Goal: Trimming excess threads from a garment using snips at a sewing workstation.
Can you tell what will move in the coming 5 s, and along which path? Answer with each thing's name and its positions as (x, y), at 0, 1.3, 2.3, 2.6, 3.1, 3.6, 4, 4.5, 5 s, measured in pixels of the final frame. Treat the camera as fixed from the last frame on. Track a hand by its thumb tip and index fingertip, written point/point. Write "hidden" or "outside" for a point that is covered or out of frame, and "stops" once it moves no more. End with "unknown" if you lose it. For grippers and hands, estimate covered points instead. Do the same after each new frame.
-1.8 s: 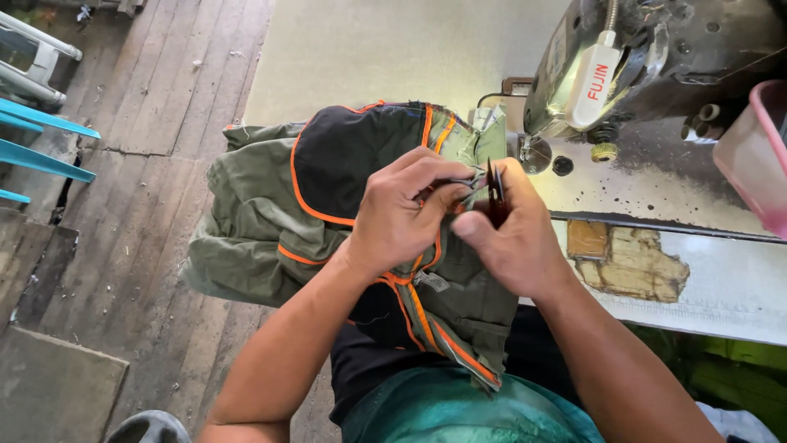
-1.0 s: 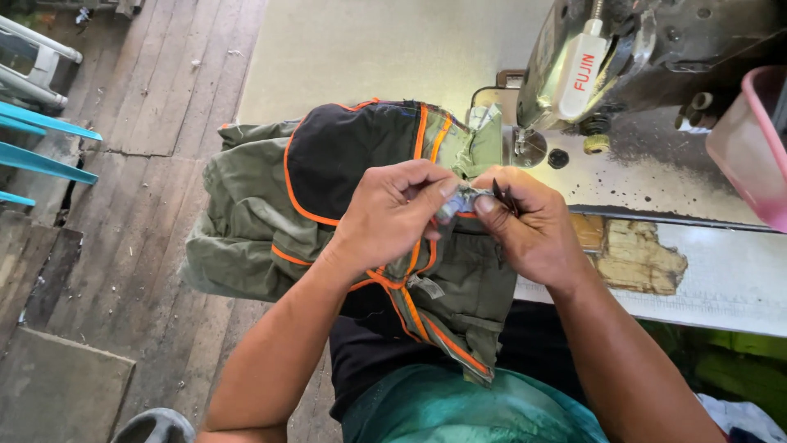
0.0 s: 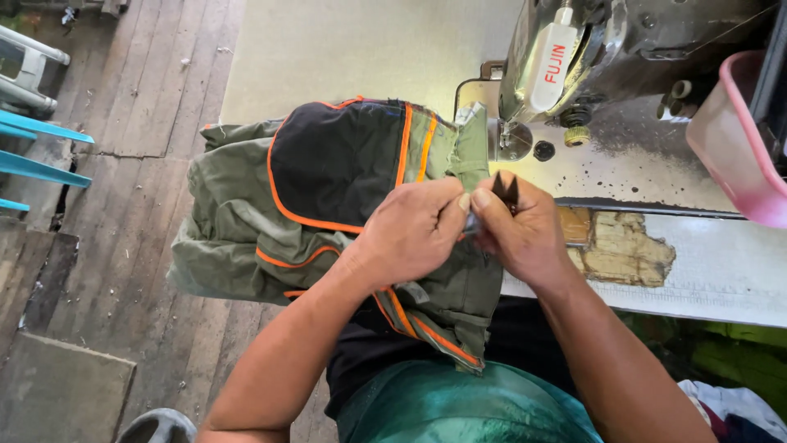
olive green shorts with black pockets and orange trim: (334, 221) (338, 203) (348, 220) (348, 223) (318, 248) (317, 246) (312, 245) (317, 226) (317, 222)
red-handled thread snips: (505, 194) (472, 237) (486, 233) (509, 181) (517, 183) (504, 214) (525, 235) (505, 239) (506, 242)
left hand: (460, 195)/(448, 220) (454, 219)/(457, 204) (341, 160)/(353, 192) (283, 187)/(308, 225) (295, 165)/(327, 186) (368, 210)/(380, 197) (430, 221)/(439, 217) (445, 224)/(450, 221) (438, 220)/(450, 223)
right hand: (479, 190)/(473, 210) (441, 233)/(444, 251) (460, 230)/(464, 211) (470, 174)/(488, 121) (488, 164)/(481, 146) (467, 190)/(461, 193) (471, 219)/(487, 211) (461, 237)/(468, 237) (464, 238)/(466, 230)

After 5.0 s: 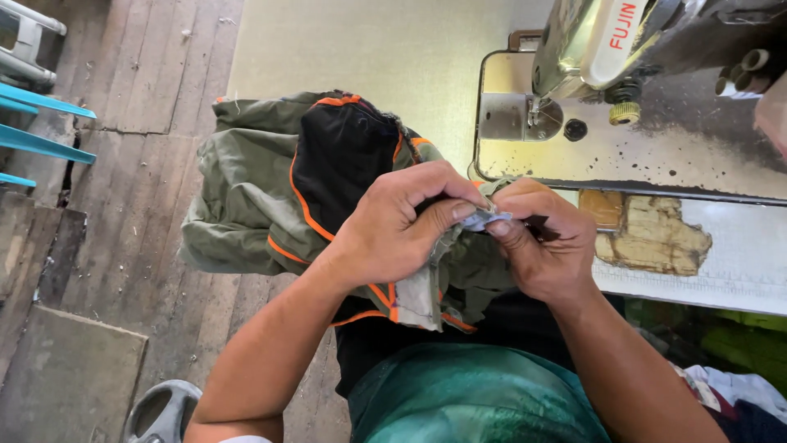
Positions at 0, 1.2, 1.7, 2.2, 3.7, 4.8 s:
olive green shorts with black pockets and orange trim: (338, 203) (360, 208) (351, 206) (345, 206) (352, 208) (343, 196)
red-handled thread snips: (539, 228) (519, 268) (541, 261) (545, 256) (544, 230) (567, 200)
left hand: (467, 203)/(480, 206) (470, 230)/(470, 225) (476, 226)/(479, 229) (481, 226)/(493, 234) (498, 224)/(494, 231) (518, 211)/(494, 221)
right hand: (493, 223)/(495, 214) (468, 254)/(483, 232) (501, 232)/(494, 230) (503, 244)/(501, 233) (521, 228)/(509, 241) (542, 196)/(525, 226)

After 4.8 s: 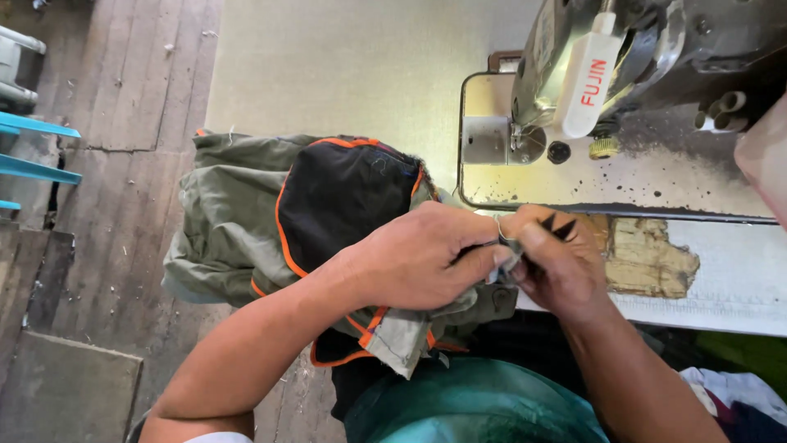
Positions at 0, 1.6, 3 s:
olive green shorts with black pockets and orange trim: (326, 240) (354, 262) (329, 380)
red-handled thread snips: (556, 230) hidden outside
left hand: (506, 252)/(482, 260) (462, 355)/(449, 288) (184, 199)/(260, 137)
right hand: (529, 233)/(514, 261) (728, 189)/(748, 178) (341, 212)/(347, 176)

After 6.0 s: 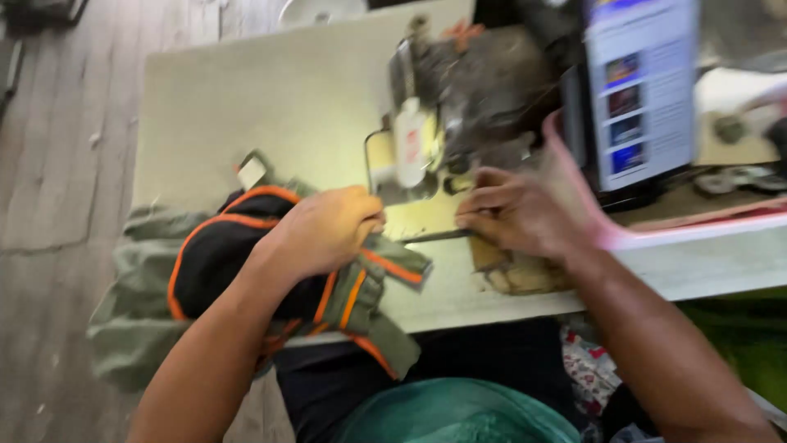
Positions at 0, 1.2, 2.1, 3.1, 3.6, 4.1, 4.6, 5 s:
olive green shorts with black pockets and orange trim: (246, 277) (240, 284) (240, 284) (240, 284) (240, 284) (257, 288) (224, 293) (213, 313)
left hand: (373, 225)/(366, 235) (464, 378)/(495, 391) (471, 343)/(490, 360) (473, 402)/(508, 395) (338, 223)/(372, 213) (344, 210)/(360, 195) (259, 168)/(254, 176) (234, 243)/(257, 211)
right hand: (460, 220)/(457, 223) (544, 323)/(506, 313) (462, 288)/(436, 287) (509, 286)/(490, 286) (444, 208)/(470, 183) (489, 193)/(492, 170) (420, 218)/(426, 223) (432, 206)/(434, 209)

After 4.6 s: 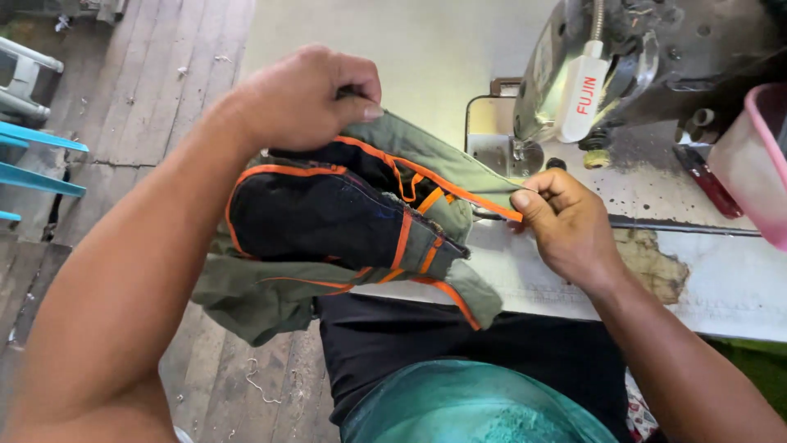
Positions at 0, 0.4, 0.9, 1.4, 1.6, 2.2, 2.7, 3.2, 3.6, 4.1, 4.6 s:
olive green shorts with black pockets and orange trim: (344, 221) (331, 238) (358, 237) (378, 234) (382, 215) (370, 254) (362, 246) (354, 267) (334, 282) (329, 268) (356, 273)
left hand: (372, 113)/(365, 121) (339, 182)/(364, 155) (327, 292)/(338, 301) (435, 238)/(448, 235) (407, 229)/(426, 237) (480, 227)/(487, 209) (421, 166)/(418, 154) (413, 259)/(423, 258) (421, 202)/(439, 208) (392, 282)/(372, 283) (417, 121)/(370, 155)
right hand: (517, 196)/(521, 203) (528, 187)/(531, 190) (530, 189)/(530, 188) (534, 197)/(543, 191) (530, 195)/(534, 190) (532, 227)/(541, 216) (486, 255)/(484, 278) (462, 219)/(450, 221) (463, 207)/(459, 214) (492, 210)/(482, 205) (438, 289)/(435, 253)

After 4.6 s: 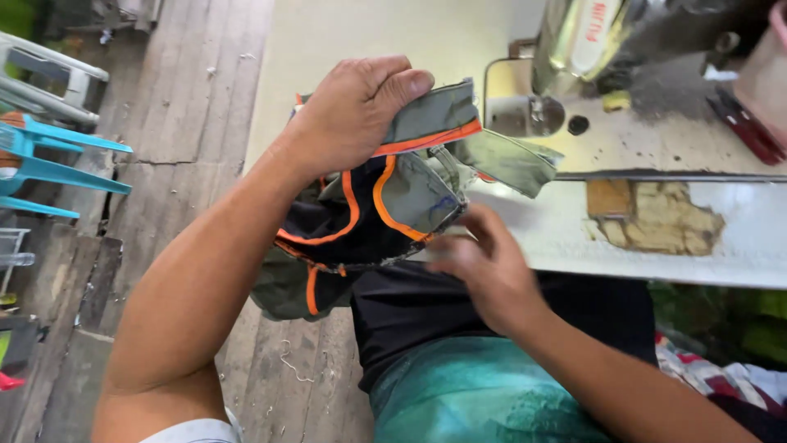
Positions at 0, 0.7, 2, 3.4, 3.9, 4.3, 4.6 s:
olive green shorts with black pockets and orange trim: (375, 203) (377, 214) (379, 223) stops
left hand: (430, 75)/(386, 112) (439, 187)/(442, 176) (488, 229)/(519, 182) (485, 190)/(490, 187) (486, 175)/(483, 172) (492, 166)/(494, 171) (508, 161)/(503, 168)
right hand: (457, 243)/(453, 213) (464, 216)/(473, 192) (584, 173)/(557, 171) (485, 201)/(505, 178) (495, 183)/(511, 163) (500, 190)/(511, 193) (503, 185)/(511, 167)

